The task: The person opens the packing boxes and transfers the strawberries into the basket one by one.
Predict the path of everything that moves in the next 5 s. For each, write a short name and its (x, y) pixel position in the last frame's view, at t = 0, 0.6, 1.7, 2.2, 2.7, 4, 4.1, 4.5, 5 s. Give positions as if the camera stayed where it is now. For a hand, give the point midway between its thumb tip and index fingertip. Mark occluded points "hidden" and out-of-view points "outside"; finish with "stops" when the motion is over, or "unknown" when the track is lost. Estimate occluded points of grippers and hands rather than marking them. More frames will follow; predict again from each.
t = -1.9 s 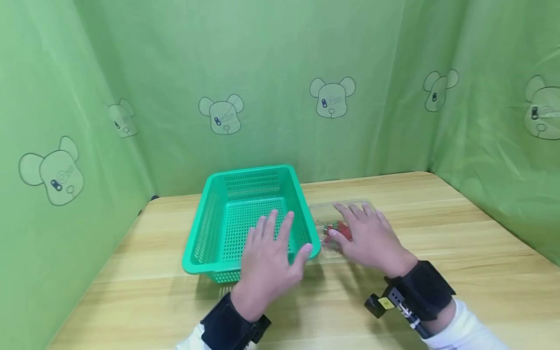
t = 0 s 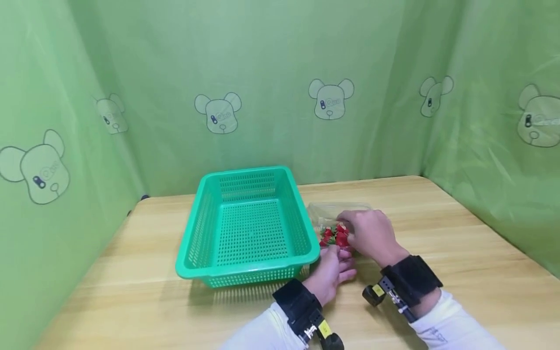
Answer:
red strawberry: hidden (355, 234) (346, 236) (344, 235) (343, 234) (343, 225) (342, 223) (342, 220) (339, 218)
left hand: (356, 248) (364, 253) (216, 215) (205, 229) (208, 232) (212, 237) stops
right hand: (358, 223) (367, 188) (354, 246) (351, 250) (352, 249) (349, 223) (349, 222) (350, 218) (348, 213)

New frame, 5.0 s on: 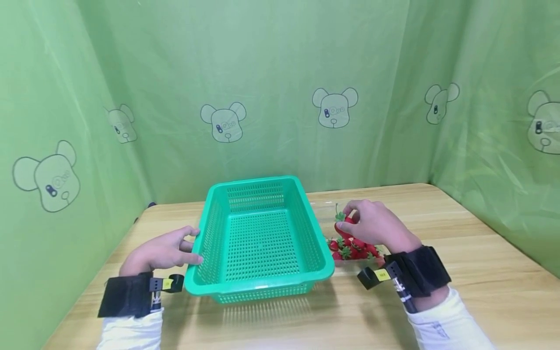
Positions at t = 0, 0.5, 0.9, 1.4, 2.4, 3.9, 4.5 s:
red strawberry: (344, 226) (338, 225) (337, 224) (330, 223) (309, 228) (289, 261) (289, 261)
right hand: (353, 221) (347, 220) (345, 219) (336, 221) (317, 228) (313, 232) (328, 221)

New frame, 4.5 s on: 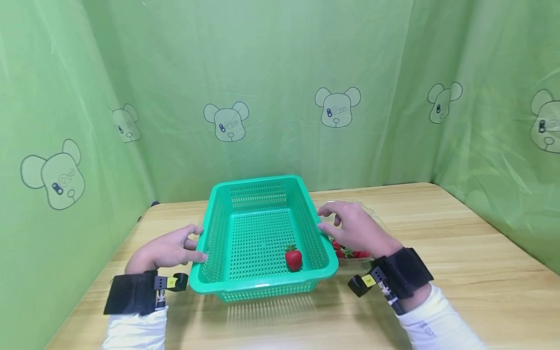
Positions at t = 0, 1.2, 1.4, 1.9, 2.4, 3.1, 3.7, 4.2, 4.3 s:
right hand: (331, 220) (349, 255) (349, 256) (349, 258) (348, 255) (346, 250) (347, 246) (345, 243) (345, 240)

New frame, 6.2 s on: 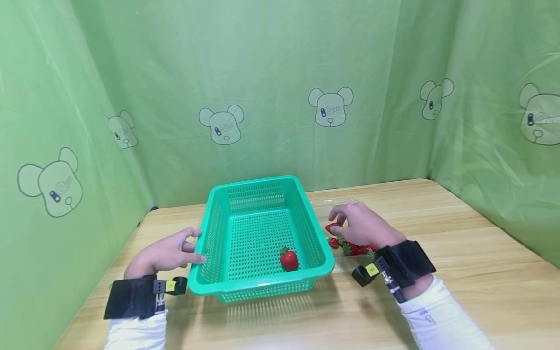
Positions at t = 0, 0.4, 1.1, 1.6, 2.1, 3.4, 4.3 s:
red strawberry: (333, 228) (332, 227) (333, 223) (331, 220) (327, 219) (310, 225) (302, 230)
right hand: (343, 225) (343, 224) (342, 220) (340, 218) (336, 218) (321, 225) (314, 229)

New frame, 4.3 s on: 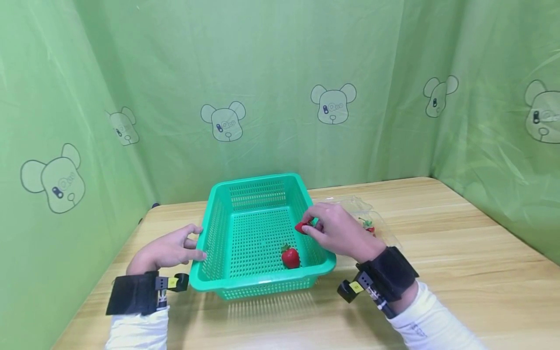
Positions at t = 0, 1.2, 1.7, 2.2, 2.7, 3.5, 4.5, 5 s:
right hand: (315, 227) (322, 220) (331, 215) (344, 215) (352, 224) (362, 244) (357, 245) (355, 239)

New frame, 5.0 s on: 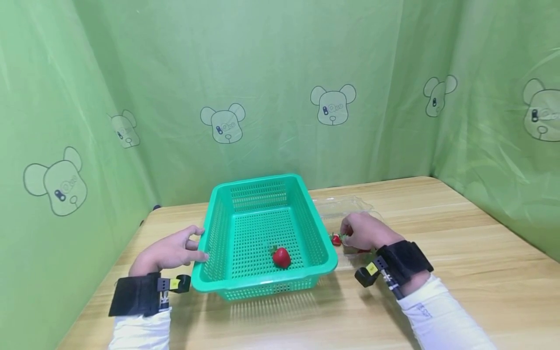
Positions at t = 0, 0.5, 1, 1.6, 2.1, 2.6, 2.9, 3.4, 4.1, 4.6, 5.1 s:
red strawberry: (348, 231) (346, 228) (346, 226) (343, 222) (341, 219) (339, 218) (337, 218) (333, 218) (326, 220) (322, 221) (318, 223)
right hand: (356, 239) (352, 230) (350, 227) (347, 223) (345, 220) (343, 218) (342, 218) (337, 219) (331, 220) (327, 222) (322, 224)

